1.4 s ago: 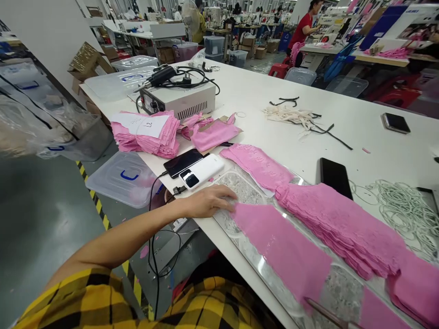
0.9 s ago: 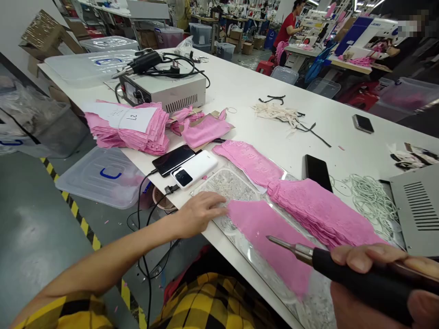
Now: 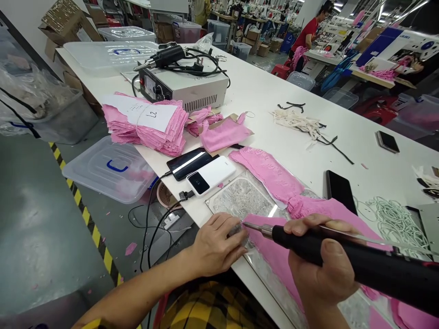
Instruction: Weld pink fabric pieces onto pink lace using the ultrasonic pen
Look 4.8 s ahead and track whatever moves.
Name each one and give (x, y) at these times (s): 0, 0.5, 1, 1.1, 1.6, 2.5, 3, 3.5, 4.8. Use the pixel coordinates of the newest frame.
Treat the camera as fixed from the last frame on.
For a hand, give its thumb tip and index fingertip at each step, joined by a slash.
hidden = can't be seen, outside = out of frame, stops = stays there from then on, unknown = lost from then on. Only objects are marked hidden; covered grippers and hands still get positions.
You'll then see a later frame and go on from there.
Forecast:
black ultrasonic welding pen: (357, 261) (376, 267) outside outside outside hidden hidden hidden hidden
left hand: (247, 247)/(248, 232) (244, 243)/(248, 232) (242, 239)/(251, 233) (241, 238)/(251, 232) (242, 236)/(255, 232) (278, 261)/(292, 246) (275, 260)/(291, 247) (277, 269)/(296, 255) (315, 313)/(332, 311)
right hand: (324, 237)/(329, 229) (335, 239)/(341, 232) outside outside unknown

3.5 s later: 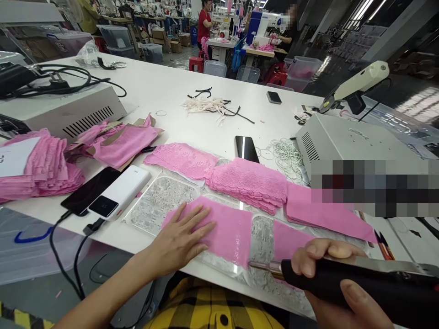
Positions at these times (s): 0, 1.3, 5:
black ultrasonic welding pen: (360, 288) (372, 252) (269, 207)
left hand: (205, 243)/(216, 224) (238, 259)/(250, 248) (157, 243)/(170, 230)
right hand: (345, 278)/(334, 255) (339, 234)/(346, 223) (260, 200)/(268, 191)

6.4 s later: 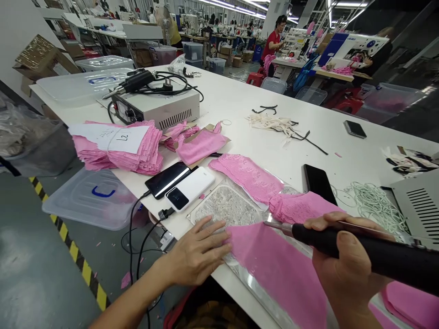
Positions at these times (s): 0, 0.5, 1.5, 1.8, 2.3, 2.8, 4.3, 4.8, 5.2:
black ultrasonic welding pen: (370, 253) (381, 256) (384, 257) (383, 255) (376, 256) (358, 251) (338, 247) (328, 243) (316, 245)
left hand: (219, 257)/(232, 249) (224, 256)/(237, 250) (269, 265)/(271, 257) (267, 265)/(271, 257) (239, 271)/(248, 260) (221, 263)/(230, 252) (216, 266)/(228, 255) (216, 267)/(227, 256) (219, 269)/(229, 257)
right hand: (334, 231)/(341, 227) (333, 229)/(340, 226) (333, 228)/(340, 224) (331, 226)/(340, 231) (336, 232)/(346, 230) (318, 229)/(328, 228) (306, 228)/(316, 224) (298, 226)/(309, 224) (286, 228)/(294, 221)

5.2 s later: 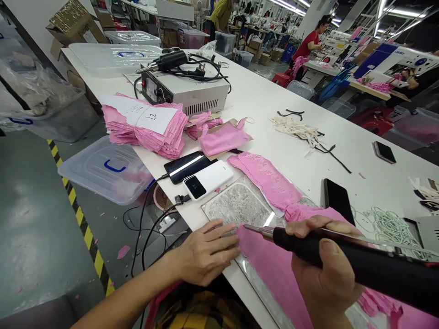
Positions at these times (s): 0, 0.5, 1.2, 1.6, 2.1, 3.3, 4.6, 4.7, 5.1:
black ultrasonic welding pen: (357, 262) (353, 263) (356, 272) (398, 278) outside outside outside outside hidden
left hand: (229, 262)/(241, 253) (228, 260)/(240, 251) (226, 259)/(240, 252) (222, 255)/(242, 250) (254, 252)/(270, 246) (250, 249)/(267, 247) outside outside outside
right hand: (320, 238)/(328, 233) (313, 237)/(321, 236) (312, 243)/(320, 237) (346, 244)/(353, 237) outside outside outside outside outside

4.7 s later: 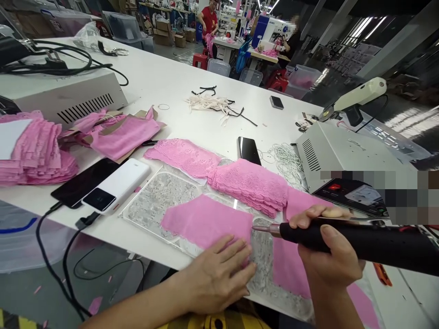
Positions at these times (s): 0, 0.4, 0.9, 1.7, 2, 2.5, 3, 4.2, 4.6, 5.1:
black ultrasonic welding pen: (357, 240) (365, 243) (362, 242) (363, 241) (364, 252) (362, 259) (369, 261) (412, 253) (408, 251) (411, 253)
left hand: (252, 291)/(256, 265) (258, 292)/(261, 259) (260, 290)/(262, 255) (259, 289)/(262, 255) (253, 296)/(257, 274) (254, 299)/(256, 278) (254, 302)/(256, 279) (298, 290)/(292, 258) (301, 293)/(294, 262) (303, 303)/(299, 276)
right hand: (323, 227)/(326, 218) (330, 230)/(335, 221) (329, 230)/(331, 219) (322, 225)/(326, 222) (335, 237)/(335, 228) (328, 245)/(328, 237) (333, 244)/(334, 236) (366, 231)/(368, 226) (363, 231)/(366, 229) (367, 232)/(371, 230)

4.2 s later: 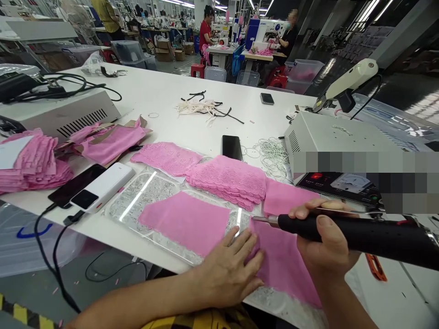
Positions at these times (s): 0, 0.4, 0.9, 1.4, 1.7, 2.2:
black ultrasonic welding pen: (357, 234) (353, 232) (355, 234) (353, 247) (358, 247) (357, 260)
left hand: (267, 283)/(264, 251) (268, 286)/(264, 254) (267, 295)/(267, 268) (263, 300)/(263, 279) stops
right hand: (316, 215)/(320, 211) (314, 215)/(318, 213) (316, 217)/(322, 214) (319, 232)/(323, 226) (321, 232)/(325, 227) (324, 244)/(325, 237)

